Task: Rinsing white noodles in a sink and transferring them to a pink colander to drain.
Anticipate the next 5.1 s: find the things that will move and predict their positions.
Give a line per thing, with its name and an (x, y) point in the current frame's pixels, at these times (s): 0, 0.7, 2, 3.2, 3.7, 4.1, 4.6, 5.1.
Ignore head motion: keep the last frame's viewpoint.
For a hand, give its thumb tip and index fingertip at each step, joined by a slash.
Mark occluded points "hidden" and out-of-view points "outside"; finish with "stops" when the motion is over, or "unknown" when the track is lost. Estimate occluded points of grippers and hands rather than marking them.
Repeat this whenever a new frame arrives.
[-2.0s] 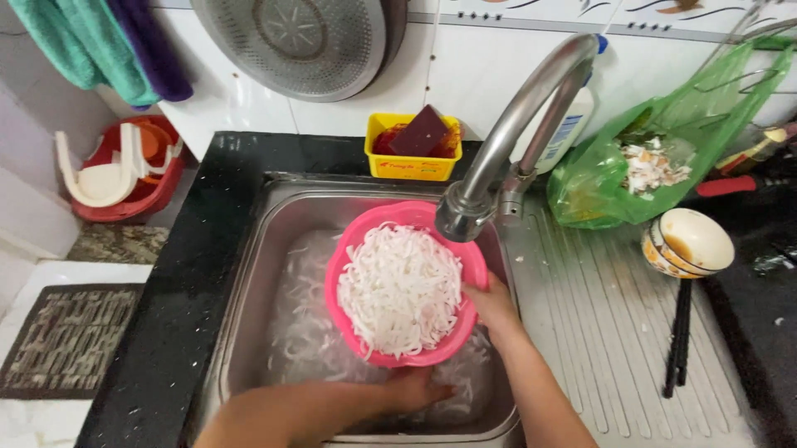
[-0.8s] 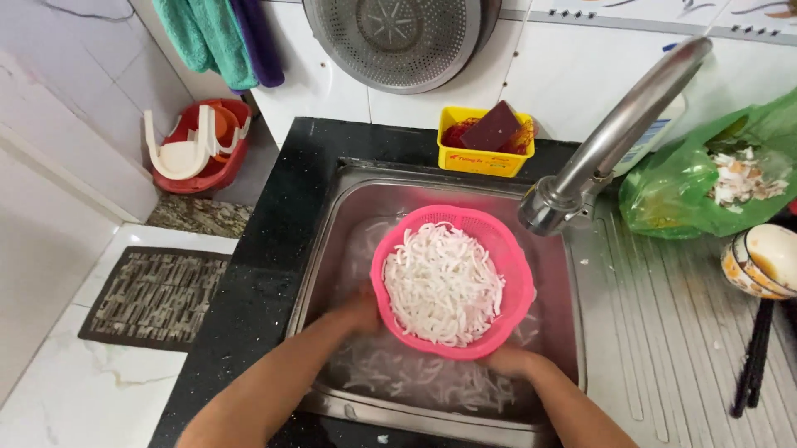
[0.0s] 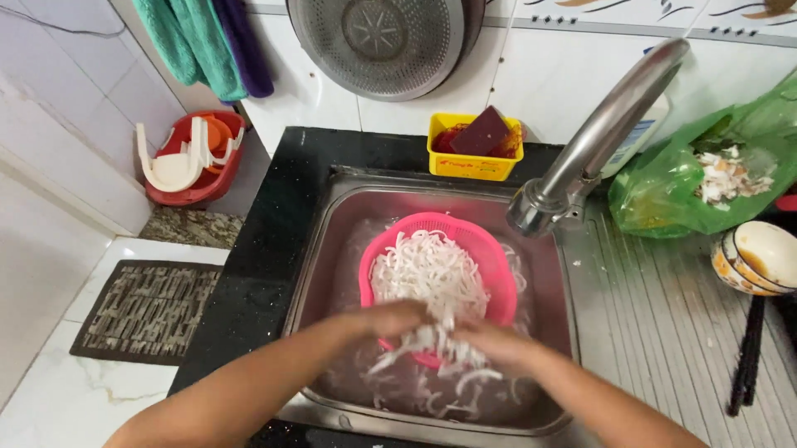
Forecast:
pink plastic colander: (437, 286) (437, 286) (437, 286) (495, 275) (499, 295) (465, 297) (456, 305) (465, 300)
handful of white noodles: (438, 342) (479, 276) hidden hidden hidden hidden hidden hidden
left hand: (432, 315)/(434, 324) (500, 328)/(502, 289) (359, 245)/(369, 241) (384, 336)/(381, 331) (366, 239)/(414, 235) (390, 304)/(384, 266) (374, 315)/(379, 270) (387, 314)/(386, 269)
right hand: (448, 331)/(446, 317) (499, 313)/(494, 306) (520, 285)/(510, 287) (565, 296)/(569, 284) (563, 312)/(574, 304) (542, 320)/(549, 293) (529, 326)/(516, 302) (536, 328)/(539, 297)

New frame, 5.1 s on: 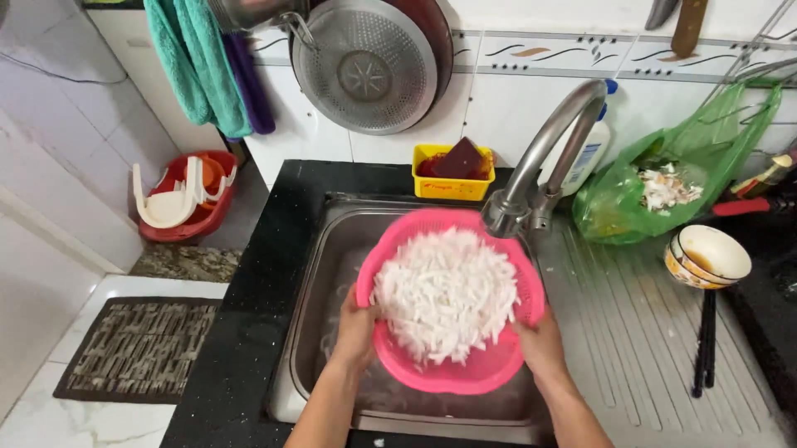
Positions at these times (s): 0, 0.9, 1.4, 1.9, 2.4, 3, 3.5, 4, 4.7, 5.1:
pink plastic colander: (450, 300) (442, 311) (439, 316) (440, 308) (603, 326) (658, 304) stops
left hand: (381, 318)/(379, 279) (382, 323)/(375, 294) (377, 317)/(376, 295) (382, 316)/(378, 285) (370, 278)/(392, 271) (355, 285)/(359, 282) (346, 280)/(348, 272) (414, 266)/(426, 261) (408, 350)/(401, 354) (425, 347)/(429, 344)
right hand: (515, 325)/(516, 298) (499, 326)/(503, 304) (496, 333)/(494, 315) (495, 332)/(493, 312) (685, 377)/(679, 354) (572, 386)/(568, 360) (501, 284)/(501, 284) (438, 264)/(429, 267) (446, 349)/(456, 359) (417, 363)/(433, 364)

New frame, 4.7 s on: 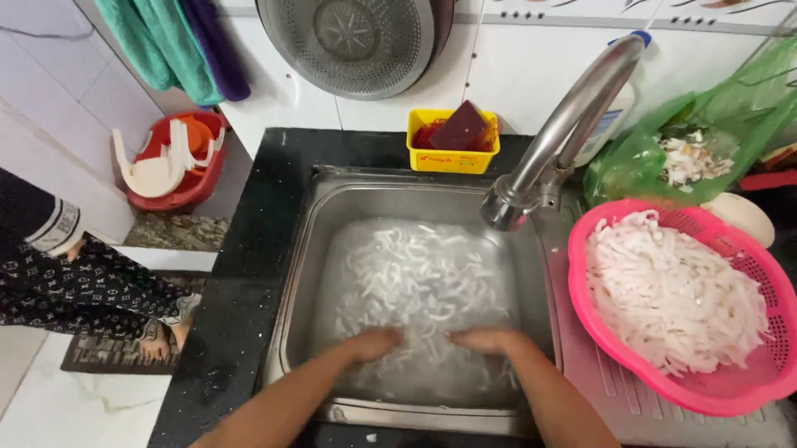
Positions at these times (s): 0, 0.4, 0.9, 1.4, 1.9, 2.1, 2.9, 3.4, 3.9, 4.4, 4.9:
handful of white noodles: hidden (447, 375) (471, 311) (455, 343) (435, 381) (428, 369) hidden hidden hidden hidden hidden
left hand: (404, 331)/(397, 332) (421, 334)/(425, 328) (427, 334)/(432, 336) (388, 335)/(379, 318) (405, 393)/(430, 359) (415, 333)/(442, 315) (396, 283)/(391, 280) (392, 305)/(390, 269) (398, 280)/(402, 279) (403, 253)/(411, 256) (383, 241)/(407, 237)
right hand: (444, 331)/(454, 338) (413, 347)/(430, 343) (463, 285)/(463, 286) (430, 342)/(441, 351) (416, 350)/(416, 365) (410, 340)/(403, 360) (747, 234)/(728, 237) (458, 326)/(452, 293) (460, 308)/(460, 286) (511, 328)/(499, 310) (634, 338)/(577, 296)

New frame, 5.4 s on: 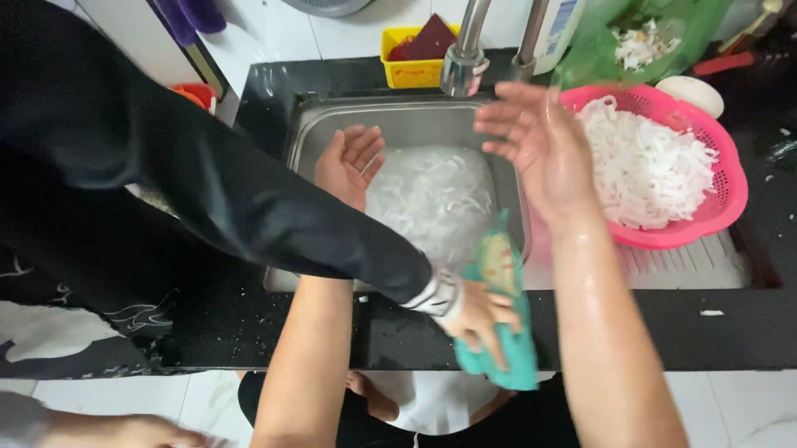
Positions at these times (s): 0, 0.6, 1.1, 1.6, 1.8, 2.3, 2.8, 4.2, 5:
left hand: (338, 134)/(361, 131) (316, 147)/(332, 140) (345, 177)/(357, 173) (363, 163)/(380, 159) (366, 162)/(383, 155) (395, 165)/(391, 157) (393, 161)/(403, 157) (355, 144)/(358, 147) (385, 162)/(384, 161)
right hand: (551, 89)/(499, 91) (535, 133)/(491, 123) (479, 138)/(439, 134) (484, 152)/(447, 147) (472, 155)/(434, 155) (431, 178)/(410, 183) (405, 199)/(399, 210) (471, 170)/(478, 171) (439, 151)/(432, 149)

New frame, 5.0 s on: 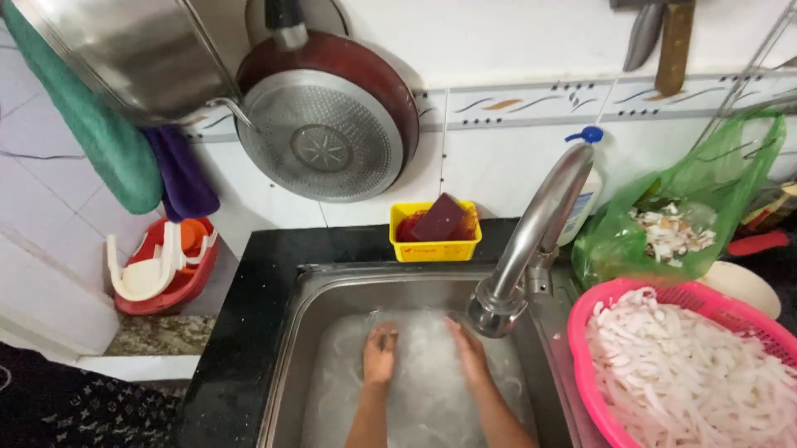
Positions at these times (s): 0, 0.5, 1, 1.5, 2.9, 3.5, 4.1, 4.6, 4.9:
left hand: (394, 333)/(393, 329) (421, 373)/(428, 386) outside outside (421, 433)/(429, 437) outside (379, 384)/(391, 370) outside outside
right hand: (457, 328)/(448, 320) (450, 374)/(438, 380) (449, 427)/(448, 430) outside outside outside outside outside outside

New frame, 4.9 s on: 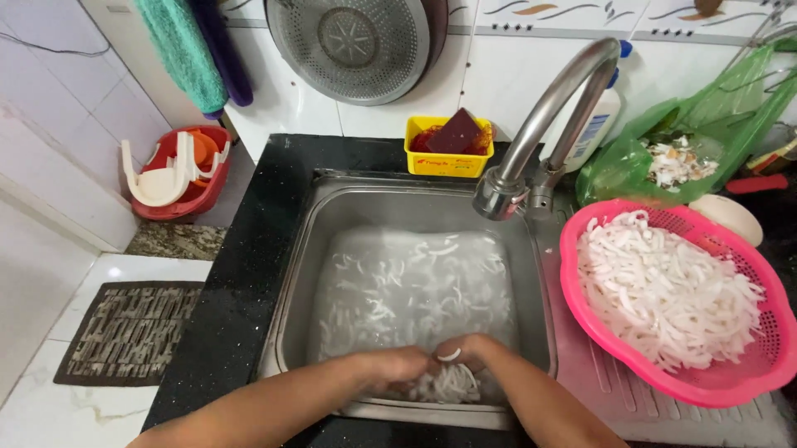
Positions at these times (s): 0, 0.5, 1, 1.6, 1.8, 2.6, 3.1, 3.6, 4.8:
handful of white noodles: (448, 383) (430, 368) (550, 287) hidden hidden hidden hidden hidden hidden
handful of white noodles: hidden hidden hidden hidden hidden hidden hidden (415, 238) (330, 257)
left hand: (436, 372)/(439, 380) (380, 284)/(388, 280) (385, 294)/(387, 286) (395, 301)/(392, 291) (386, 295)/(386, 288) (350, 254)/(339, 248) (387, 247)/(392, 237) (386, 232)/(398, 224) (322, 236)/(324, 251)
right hand: (432, 373)/(432, 381) (424, 343)/(421, 349) (520, 259)/(523, 282) (663, 286)/(665, 282) (597, 294)/(578, 282) (487, 251)/(488, 249) (431, 234)/(425, 236) (408, 213)/(403, 214) (448, 290)/(465, 285)

